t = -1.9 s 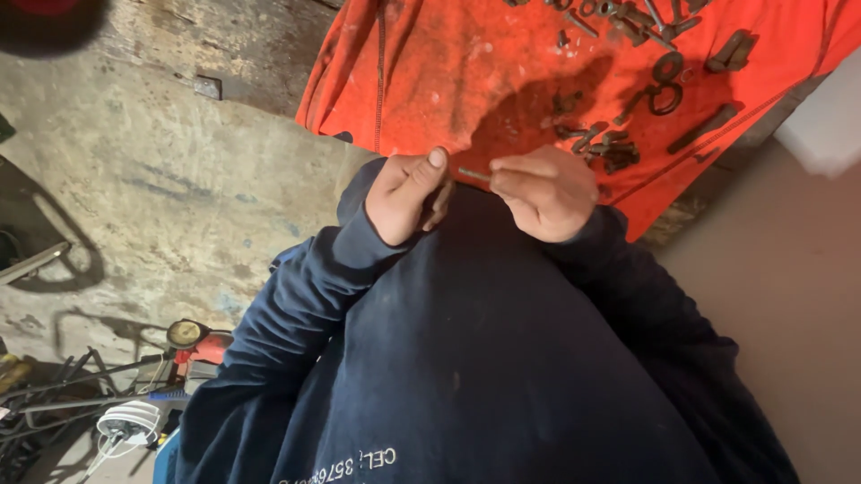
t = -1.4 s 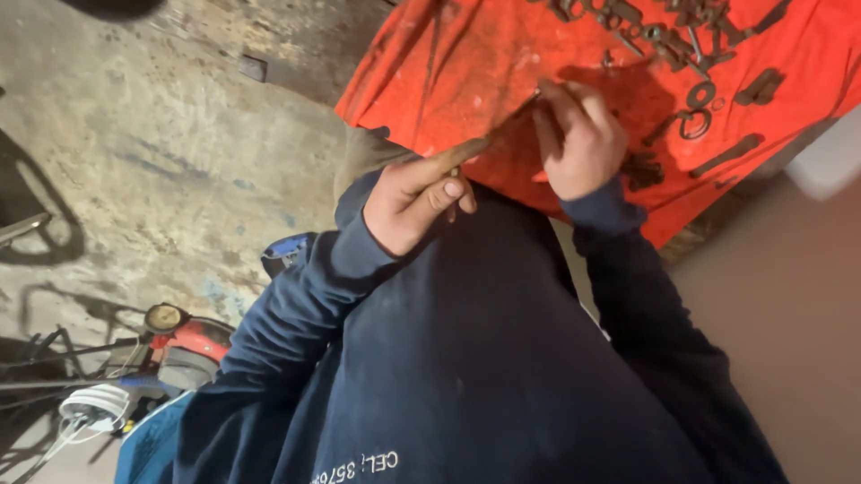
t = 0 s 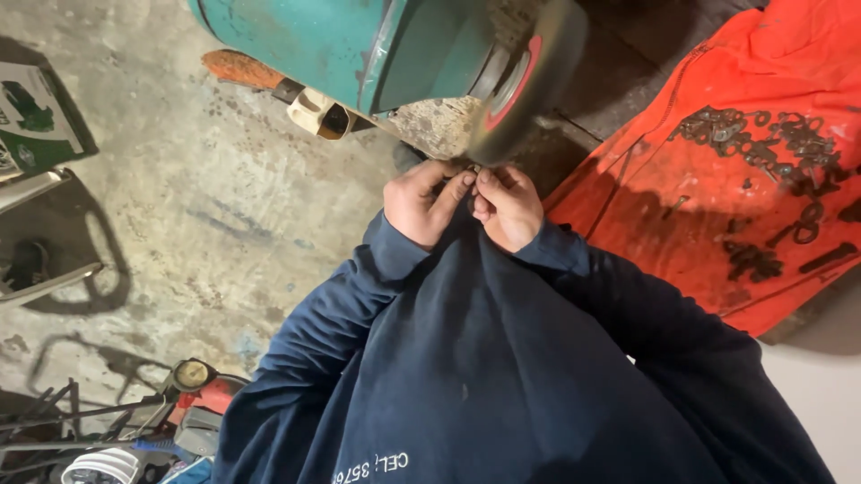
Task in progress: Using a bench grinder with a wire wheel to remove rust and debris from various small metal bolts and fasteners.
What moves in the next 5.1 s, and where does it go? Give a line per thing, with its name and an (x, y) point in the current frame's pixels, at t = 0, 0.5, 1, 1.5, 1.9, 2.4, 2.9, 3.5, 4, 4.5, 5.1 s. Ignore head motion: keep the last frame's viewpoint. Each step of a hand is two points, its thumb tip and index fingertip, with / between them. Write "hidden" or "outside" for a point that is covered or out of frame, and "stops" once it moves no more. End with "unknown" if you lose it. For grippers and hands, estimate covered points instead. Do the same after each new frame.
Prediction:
right hand: (486, 172)/(481, 179) (489, 170)/(487, 173) (487, 171)/(486, 174) (491, 167)/(487, 170) (492, 164)/(490, 164) (487, 167)/(484, 166) (491, 167)/(490, 169) (491, 164)/(490, 166) (491, 163)/(490, 162) (484, 169)/(484, 163) (491, 165)/(492, 164)

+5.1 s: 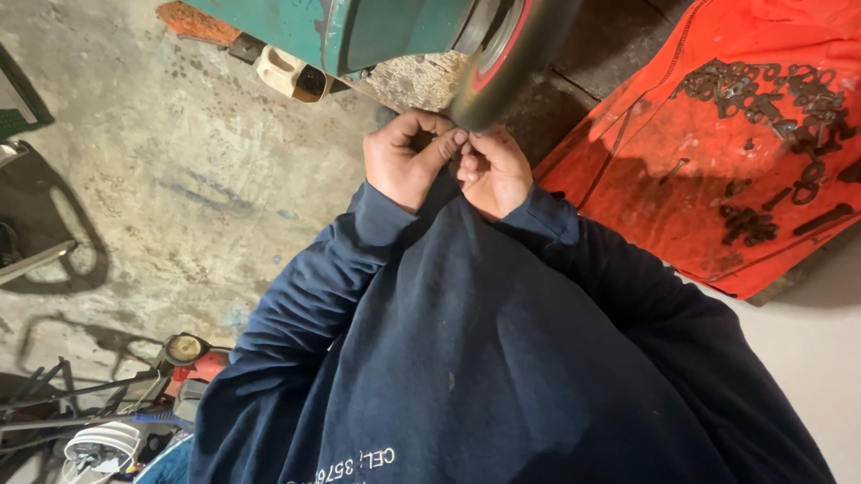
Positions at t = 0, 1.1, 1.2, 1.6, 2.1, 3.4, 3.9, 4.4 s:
left hand: (459, 134)/(451, 134) (460, 143)/(451, 134) (460, 140)/(454, 132) (460, 134)/(454, 129) (456, 141)/(454, 140) (447, 148)/(446, 136) (454, 141)/(449, 134) (455, 135)/(443, 134)

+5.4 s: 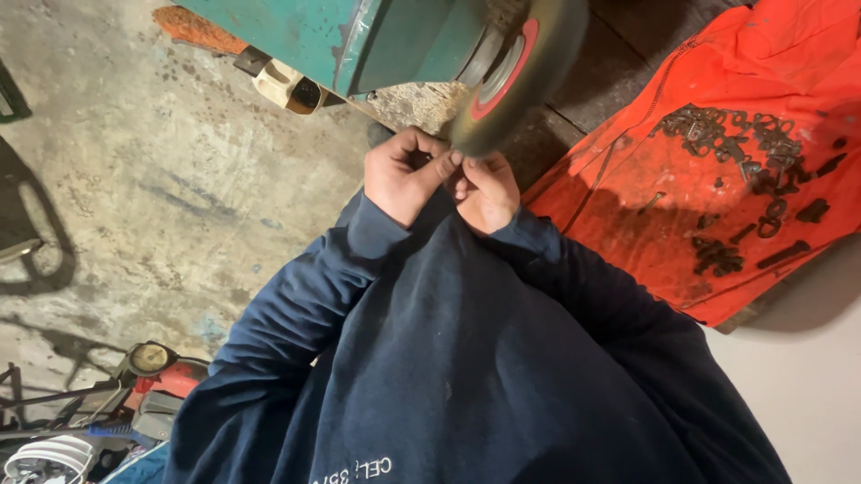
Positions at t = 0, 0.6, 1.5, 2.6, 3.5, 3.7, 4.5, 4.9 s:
small metal nut: (461, 153) (454, 165) hidden (453, 156) (455, 159) (451, 156) (455, 158) (468, 177)
left hand: (454, 155)/(444, 158) (446, 172)/(436, 169) (434, 193)/(444, 167) (446, 165)/(440, 150) (445, 163)/(439, 159) (445, 162)/(441, 156) (447, 162)/(441, 155) (450, 190)/(449, 178)
right hand: (472, 158)/(469, 160) (469, 173)/(458, 168) (450, 183)/(456, 172) (467, 161)/(451, 162) (466, 160)/(463, 160) (464, 159)/(460, 157) (465, 157)/(457, 153) (480, 174)/(474, 164)

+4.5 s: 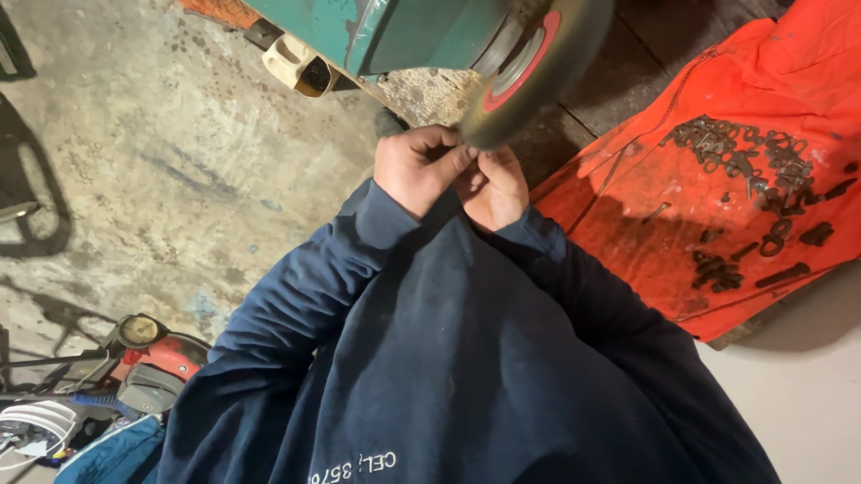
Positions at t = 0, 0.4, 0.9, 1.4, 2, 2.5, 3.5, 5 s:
long thin metal bolt: (658, 212) (658, 212) hidden hidden hidden hidden (549, 269) (534, 238)
small metal nut: (475, 149) (486, 170) hidden hidden hidden hidden hidden hidden
left hand: (468, 153)/(461, 146) (470, 182)/(469, 169) (449, 192)/(445, 197) (437, 217)/(426, 223) (545, 218)/(561, 188) (595, 252)/(602, 236) (534, 267)/(531, 257) (518, 232)/(513, 230)
right hand: (485, 150)/(477, 145) (498, 169)/(492, 158) unknown

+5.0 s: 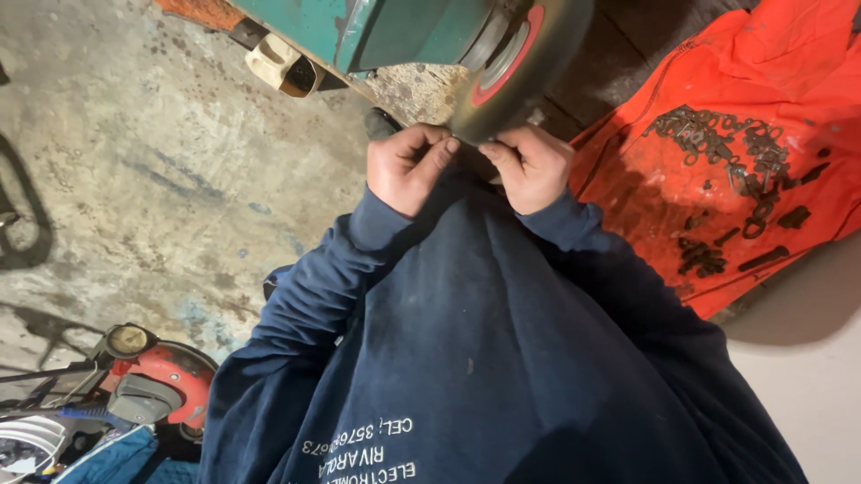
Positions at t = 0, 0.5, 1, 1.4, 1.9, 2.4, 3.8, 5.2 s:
long thin metal bolt: (468, 142) (471, 141) (455, 137) (473, 140) (461, 138) (448, 136) (446, 134) (456, 139)
left hand: (453, 142)/(450, 143) (454, 143)/(452, 147) (442, 148)/(440, 148) (457, 142)/(455, 146) (445, 143)/(445, 148) (435, 145)/(436, 149) stops
right hand: (485, 140)/(497, 137) (489, 136)/(501, 133) (476, 137)/(485, 135) (493, 137)/(503, 134) (483, 135)/(488, 130) (469, 136)/(477, 136) (467, 137)/(476, 135) (473, 133)/(482, 127)

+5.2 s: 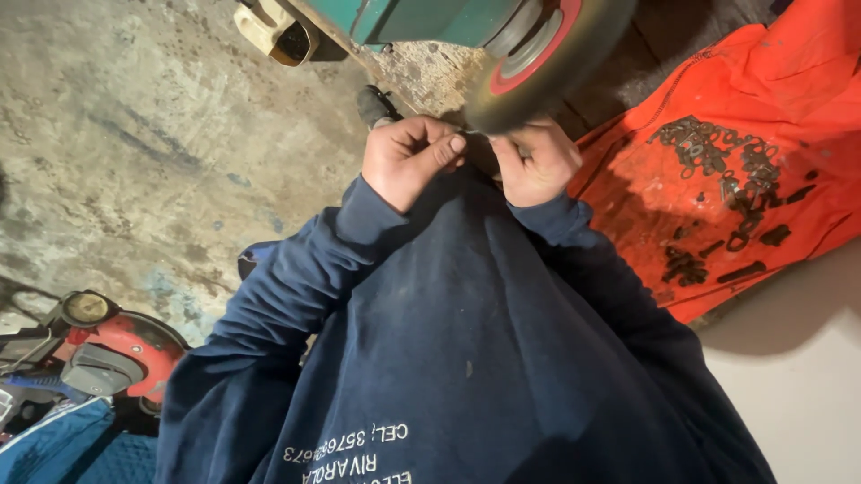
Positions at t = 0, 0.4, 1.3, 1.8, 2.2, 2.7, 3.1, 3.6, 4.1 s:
right hand: (494, 129)/(505, 124) (503, 139)/(493, 139) (492, 133)/(485, 155) (519, 129)/(509, 147) (516, 129)/(508, 144) (525, 130)/(520, 137) (499, 132)/(489, 140) (522, 124)/(505, 136) (513, 125)/(502, 145)

